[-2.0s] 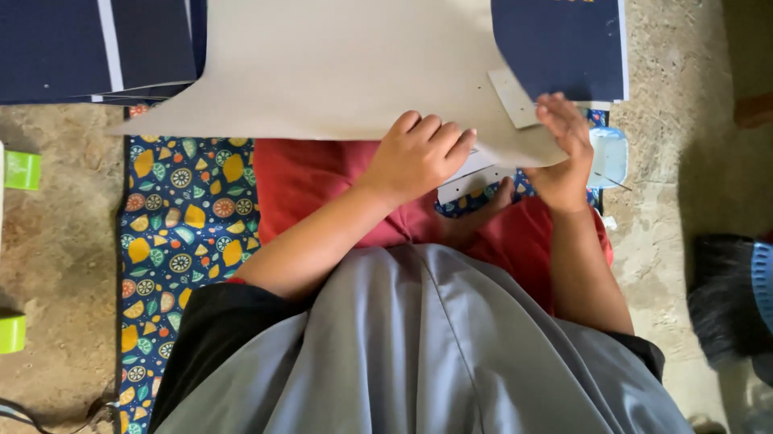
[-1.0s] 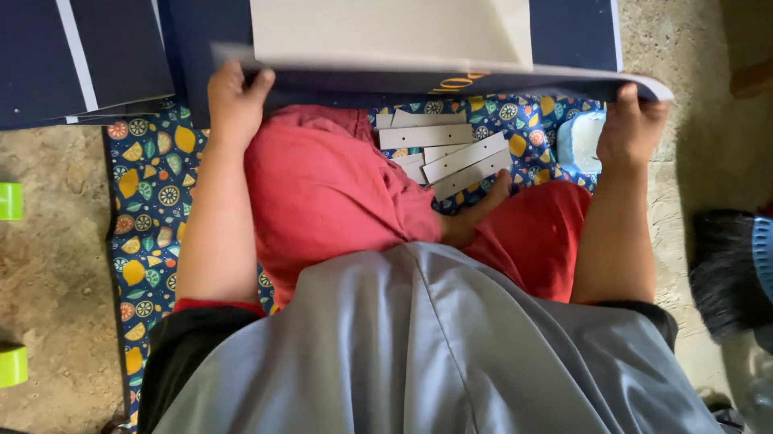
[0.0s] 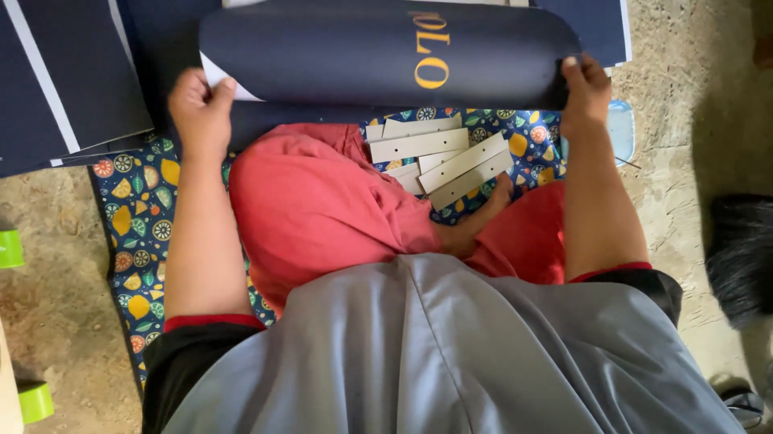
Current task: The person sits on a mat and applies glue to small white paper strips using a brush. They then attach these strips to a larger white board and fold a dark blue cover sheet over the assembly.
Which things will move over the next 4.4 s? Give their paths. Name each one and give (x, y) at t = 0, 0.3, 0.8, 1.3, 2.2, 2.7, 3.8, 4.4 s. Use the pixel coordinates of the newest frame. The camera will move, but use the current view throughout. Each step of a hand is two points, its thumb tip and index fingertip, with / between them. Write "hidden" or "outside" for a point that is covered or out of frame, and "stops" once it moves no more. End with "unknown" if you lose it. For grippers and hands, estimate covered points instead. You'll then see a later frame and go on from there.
navy POLO paper sheet with white backing: (386, 58) (374, 78) (375, 126) (367, 135) (330, 153) (321, 152) (333, 129) (343, 151)
left hand: (229, 82)/(220, 83) (180, 87)/(172, 80) (201, 141)/(145, 102) (210, 167)/(174, 134) (275, 177)/(281, 173) (280, 197)/(264, 192) (297, 179)/(287, 146) (265, 173)/(278, 187)
right hand: (568, 60)/(571, 56) (589, 62)/(601, 44) (422, 161)/(433, 104) (340, 203)/(327, 140) (332, 202)/(324, 148) (340, 192)/(324, 155) (323, 176)/(321, 164) (403, 196)/(410, 146)

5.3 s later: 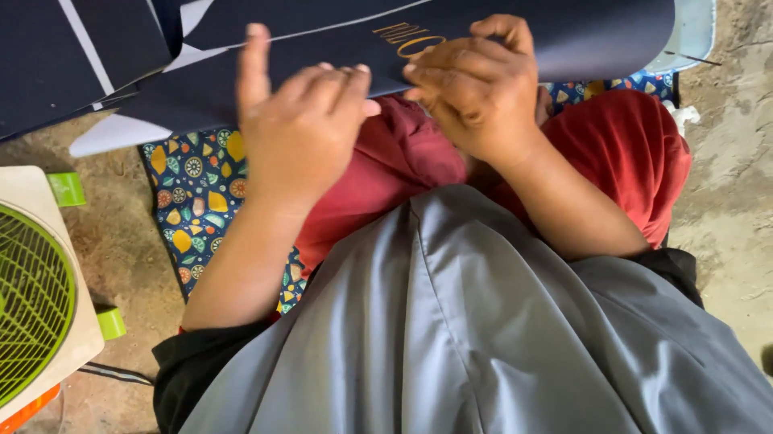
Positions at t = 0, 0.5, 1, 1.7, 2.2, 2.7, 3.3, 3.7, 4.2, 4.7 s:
navy POLO paper sheet with white backing: (332, 42) (333, 30) (322, 34) (346, 26) (348, 28) (342, 28) (360, 39) (367, 51) (382, 46) (398, 38)
left hand: (387, 92)/(361, 72) (349, 87)/(333, 82) (318, 93)/(306, 84) (289, 114)/(270, 98) (260, 94)/(264, 98) (379, 114)/(370, 88) (420, 99)/(419, 80) (439, 108)/(442, 90) (435, 106)/(430, 115) (423, 101)/(427, 106)
right hand: (402, 83)/(406, 74) (431, 90)/(440, 72) (511, 99)/(530, 61) (572, 113)/(597, 57) (579, 102)/(583, 76) (563, 99)/(556, 95) (512, 96)/(512, 91) (509, 98)/(508, 102) (461, 96)/(468, 99) (500, 90)/(505, 96)

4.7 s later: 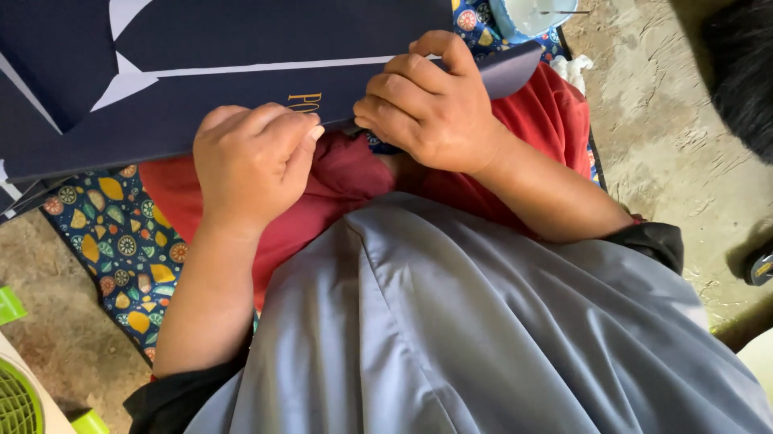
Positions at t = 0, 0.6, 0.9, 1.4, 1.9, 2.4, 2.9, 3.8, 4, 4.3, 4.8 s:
navy POLO paper sheet with white backing: (248, 78) (237, 70) (241, 75) (223, 74) (240, 74) (240, 74) (259, 39) (234, 58) (218, 25) (155, 19) (187, 6)
left hand: (304, 126)/(310, 130) (251, 108)/(255, 110) (256, 108)/(258, 119) (279, 112)/(284, 111) (125, 139)/(143, 145) (100, 143)/(87, 171) (41, 122)/(79, 132) (289, 125)/(195, 98) (375, 167)/(246, 112) (269, 142)/(195, 113) (99, 170)/(38, 165)
right hand: (355, 100)/(367, 103) outside/(630, 17) (566, 25)/(555, 5) (350, 89)/(357, 90) (447, 28)/(457, 43) (462, 26)/(476, 20) outside (340, 108)/(342, 99) (263, 21)/(260, 13) (163, 10)/(159, 2) (338, 57)/(350, 40)

